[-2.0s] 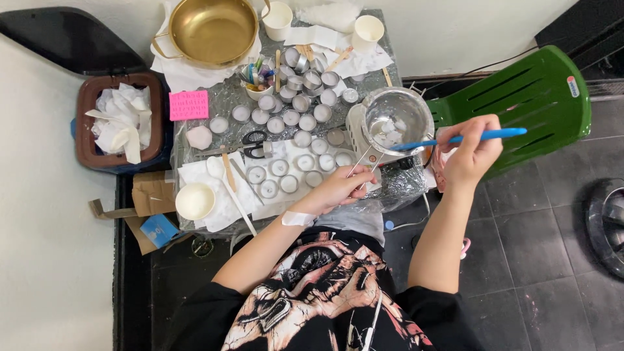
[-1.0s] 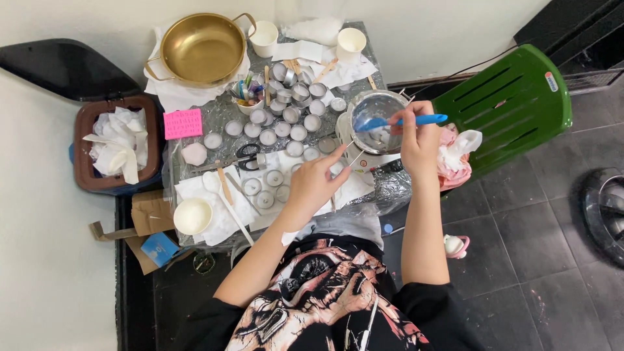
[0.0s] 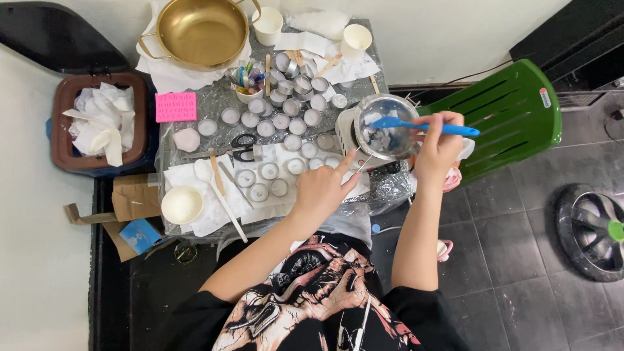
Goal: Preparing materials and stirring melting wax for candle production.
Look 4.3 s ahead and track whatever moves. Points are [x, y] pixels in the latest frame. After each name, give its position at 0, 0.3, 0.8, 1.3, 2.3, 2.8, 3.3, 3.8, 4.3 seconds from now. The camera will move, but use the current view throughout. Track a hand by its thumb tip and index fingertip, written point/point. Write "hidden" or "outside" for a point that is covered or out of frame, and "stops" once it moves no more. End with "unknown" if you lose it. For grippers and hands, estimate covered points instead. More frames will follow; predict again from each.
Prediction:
blue silicone spatula: [425, 127] [432, 128] [421, 130] [429, 124] [422, 127] [419, 129] [423, 134] [415, 146] [412, 147]
right hand: [434, 115]/[432, 118] [445, 110]/[440, 116] [429, 108]/[424, 120] [439, 109]/[434, 118] [429, 107]/[425, 119] [427, 112]/[429, 129] [429, 114]/[430, 131] [423, 124]/[425, 141] [428, 123]/[426, 129]

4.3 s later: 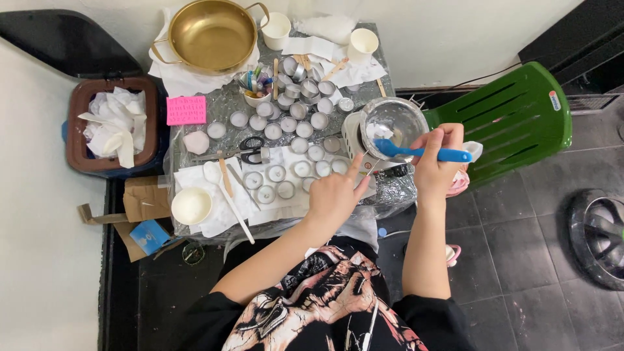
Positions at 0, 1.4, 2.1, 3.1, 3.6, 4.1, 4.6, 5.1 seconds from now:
blue silicone spatula: [421, 152] [419, 138] [434, 127] [445, 149] [434, 143] [446, 138] [441, 143] [430, 140]
steel melting pot with wire handle: [393, 129] [395, 131] [404, 108] [411, 124] [407, 120] [411, 123] stops
left hand: [367, 179]/[359, 153] [367, 180]/[361, 153] [371, 172]/[365, 138] [345, 149]/[346, 124] [345, 152]/[347, 129] [347, 157]/[349, 134] [370, 188]/[369, 162] [360, 179]/[363, 152]
right hand: [437, 128]/[435, 134] [428, 117]/[427, 128] [447, 124]/[447, 122] [457, 143]/[457, 143] [445, 143]/[444, 140] [453, 138]/[454, 137] [444, 141]/[444, 138] [437, 143]/[437, 141]

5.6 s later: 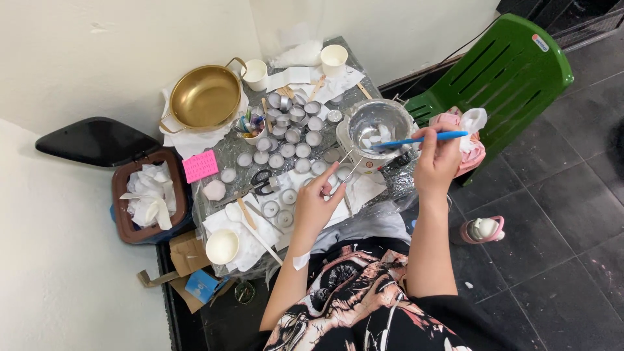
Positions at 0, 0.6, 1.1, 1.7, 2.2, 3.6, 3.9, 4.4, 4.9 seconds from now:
blue silicone spatula: [418, 139] [416, 145] [398, 143] [405, 140] [408, 147] [402, 141] [414, 139] [399, 128] [405, 124]
right hand: [425, 130]/[424, 129] [425, 137]/[424, 137] [408, 139]/[409, 139] [415, 131]/[413, 135] [413, 140]/[410, 143] [410, 138]/[408, 141] [419, 133]/[416, 137] [409, 119]/[410, 121] [407, 113]/[406, 117]

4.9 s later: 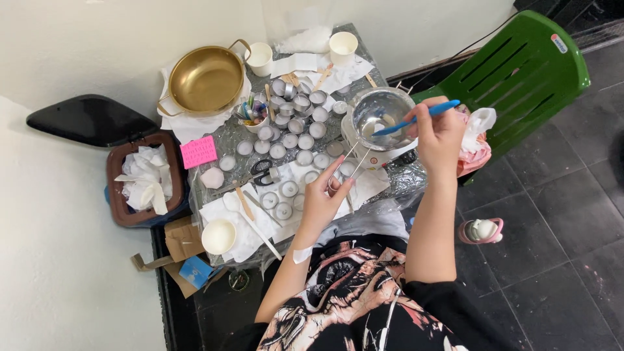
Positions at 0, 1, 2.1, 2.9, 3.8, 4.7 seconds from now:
blue silicone spatula: [416, 118] [407, 118] [443, 123] [453, 132] [449, 133] [401, 119]
right hand: [420, 106]/[418, 110] [416, 110]/[417, 111] [460, 112]/[456, 115] [480, 127]/[474, 126] [475, 128]/[470, 127] [414, 108]/[421, 107]

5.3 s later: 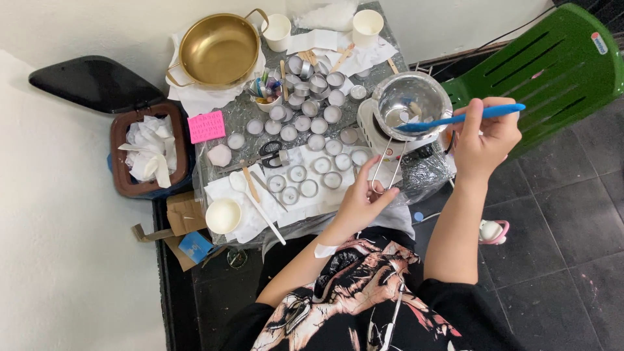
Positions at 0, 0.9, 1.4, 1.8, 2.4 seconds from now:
blue silicone spatula: [459, 118] [461, 112] [433, 110] [443, 119] [435, 120]
left hand: [395, 192]/[380, 158] [375, 185]/[376, 167] [361, 172]/[355, 150] [359, 173]/[355, 146] [367, 177]/[362, 149]
right hand: [469, 100]/[473, 105] [472, 95]/[474, 98] [457, 97]/[459, 97] [460, 100]/[458, 104] [457, 107]/[458, 110]

